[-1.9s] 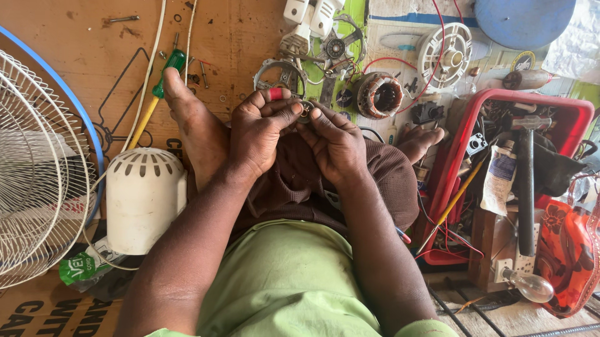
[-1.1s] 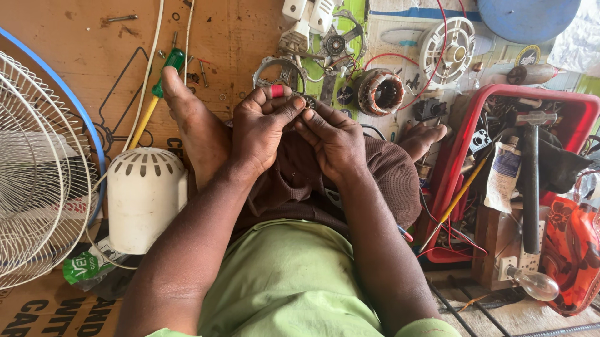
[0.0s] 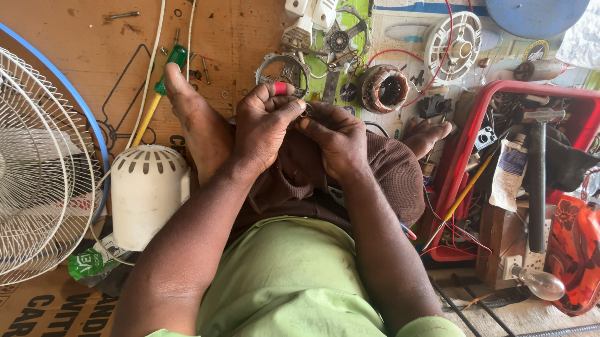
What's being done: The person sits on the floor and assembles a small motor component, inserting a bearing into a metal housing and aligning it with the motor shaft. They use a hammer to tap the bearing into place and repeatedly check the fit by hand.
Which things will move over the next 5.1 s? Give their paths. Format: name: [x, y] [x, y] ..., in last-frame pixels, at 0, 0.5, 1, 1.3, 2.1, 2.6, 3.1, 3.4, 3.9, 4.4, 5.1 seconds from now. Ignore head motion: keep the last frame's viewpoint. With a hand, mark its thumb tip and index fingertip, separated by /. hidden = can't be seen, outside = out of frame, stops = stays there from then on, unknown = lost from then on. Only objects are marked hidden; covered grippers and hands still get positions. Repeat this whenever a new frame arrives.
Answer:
dark metal retainer ring: [306, 110] [308, 114] [310, 108] [308, 109] [301, 96] [296, 98] [303, 102] [306, 103] [318, 113] [313, 117] [305, 102]
white washer with bush bearing: hidden hidden hidden [307, 112] [311, 106] [314, 103] [312, 111] [313, 111] [324, 115] [318, 116] [323, 116]
left hand: [304, 97]/[296, 84] [308, 99]/[303, 84] [311, 95]/[302, 79] [313, 91]/[305, 80] [302, 93]/[295, 75] [295, 90]/[289, 71] [302, 107]/[302, 86] [302, 113]/[303, 94] [317, 125]/[307, 91] [317, 128]/[306, 91] [311, 104]/[305, 82]
right hand: [301, 118]/[302, 100] [297, 119]/[307, 93] [315, 102]/[312, 90] [317, 98]/[312, 87] [311, 101]/[309, 84] [318, 101]/[316, 83] [313, 107]/[308, 93] [318, 110]/[312, 97] [323, 112]/[318, 96] [326, 114]/[317, 98] [332, 110]/[330, 99]

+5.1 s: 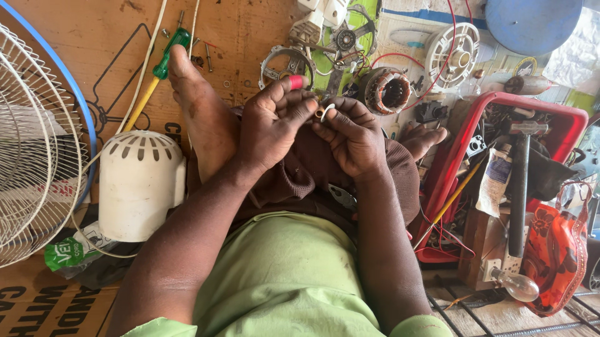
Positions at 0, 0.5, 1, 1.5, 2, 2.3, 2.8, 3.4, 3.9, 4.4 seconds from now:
round metal motor end housing: [286, 68] [286, 68] [286, 68] [286, 68] [300, 76] [316, 77] [315, 80] stops
dark metal retainer ring: [310, 98] [305, 90] [239, 52] stops
white washer with bush bearing: [325, 113] [308, 113] [346, 103] [338, 96] [355, 85] [352, 87] [349, 91] [350, 89] [342, 90] [309, 90]
left hand: [315, 101]/[309, 79] [306, 91]/[300, 74] [243, 45]/[231, 40] [265, 53]/[245, 58] [289, 88]/[274, 60] [307, 81]/[303, 57] [310, 93]/[310, 69] [309, 95]/[304, 73] [307, 94]/[304, 73] [310, 87]/[304, 80]
right hand: [334, 108]/[333, 97] [316, 104]/[314, 97] [357, 96]/[357, 86] [346, 82]/[345, 73] [365, 79]/[365, 69] [360, 86]/[363, 76] [358, 93]/[362, 83] [360, 90]/[363, 81] [351, 91]/[353, 81] [318, 86]/[315, 73]

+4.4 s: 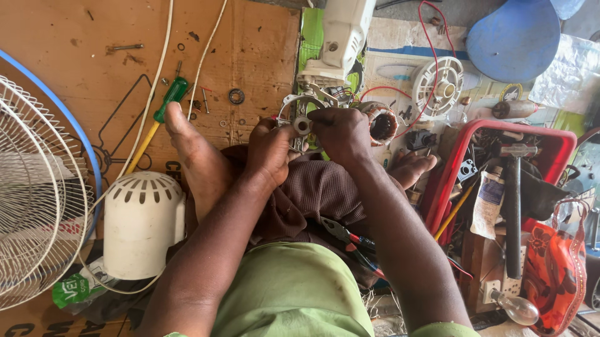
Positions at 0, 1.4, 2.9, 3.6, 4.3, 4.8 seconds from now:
round metal motor end housing: [303, 122] [307, 122] [315, 124] [321, 117] [313, 118] [316, 127]
white washer with bush bearing: [302, 124] [305, 129] [314, 130] hidden hidden [316, 136]
left hand: [302, 122]/[297, 114] [290, 99]/[299, 119] [290, 105]/[308, 112] [296, 118]/[310, 127] [303, 107]/[314, 120] [298, 110]/[308, 127]
right hand: [310, 121]/[307, 108] [311, 125]/[302, 119] [311, 121]/[314, 108] [206, 101]/[228, 86] [230, 90]/[228, 74] [323, 105]/[331, 103]

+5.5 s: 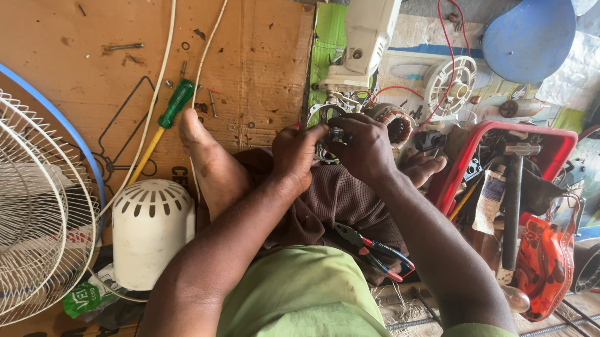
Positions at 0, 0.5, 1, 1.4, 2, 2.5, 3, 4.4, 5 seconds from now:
dark metal retainer ring: [336, 134] [333, 135] [326, 132] [320, 130] [324, 129] [323, 131] [324, 131] [317, 130] [317, 133]
left hand: [325, 122]/[322, 125] [317, 135]/[316, 132] [316, 126]/[315, 127] [315, 124]/[312, 125] [327, 120]/[313, 116] [325, 120]/[319, 119] [331, 121]/[318, 120] [325, 120]/[318, 118] [322, 117]/[320, 120]
right hand: [327, 142]/[330, 120] [324, 140]/[323, 123] [316, 141]/[318, 123] [319, 135]/[322, 116] [328, 118]/[337, 111] [331, 119]/[337, 110] [331, 122]/[340, 111] [319, 119]/[337, 105] [318, 119]/[335, 103]

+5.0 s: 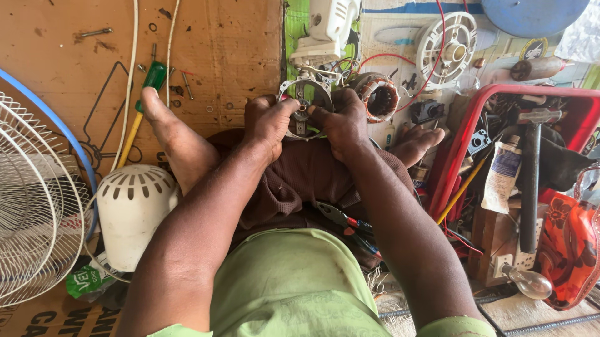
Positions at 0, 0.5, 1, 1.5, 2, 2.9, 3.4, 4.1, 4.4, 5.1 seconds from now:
left hand: [304, 92]/[302, 96] [302, 98]/[302, 100] [301, 99]/[301, 104] [301, 98]/[301, 103] [305, 97]/[307, 96] [302, 109]/[297, 94] [307, 106]/[300, 94] [307, 110]/[295, 94] [309, 110]/[300, 95] [300, 95]/[299, 97]
right hand: [298, 94]/[317, 76] [296, 96]/[311, 78] [299, 100]/[309, 80] [297, 104]/[312, 82] [295, 104]/[313, 82] [294, 89]/[315, 88] [296, 89]/[316, 87] [295, 90]/[316, 89] [297, 95]/[315, 85] [294, 99]/[307, 87]

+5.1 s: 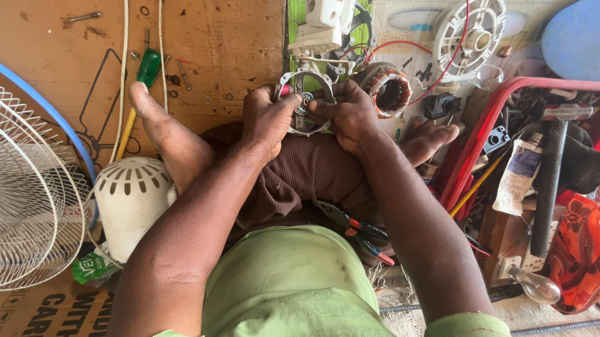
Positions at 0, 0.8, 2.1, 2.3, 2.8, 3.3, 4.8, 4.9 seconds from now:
round metal motor end housing: [306, 101] [305, 99] [312, 101] [313, 100] [314, 102] [314, 104] stops
dark metal retainer ring: [305, 102] hidden hidden hidden hidden [311, 110] stops
left hand: [305, 85]/[304, 86] [300, 86]/[300, 87] [304, 93]/[307, 93] [309, 98]/[307, 100] [308, 93]/[308, 100] [307, 96]/[312, 99] [309, 95]/[311, 104] [309, 97]/[311, 105]
right hand: [298, 89]/[313, 75] [299, 100]/[293, 86] [305, 111]/[301, 86] [305, 107]/[302, 86] [304, 109]/[300, 90] [305, 115]/[305, 97] [314, 113]/[306, 88] [311, 118]/[304, 96]

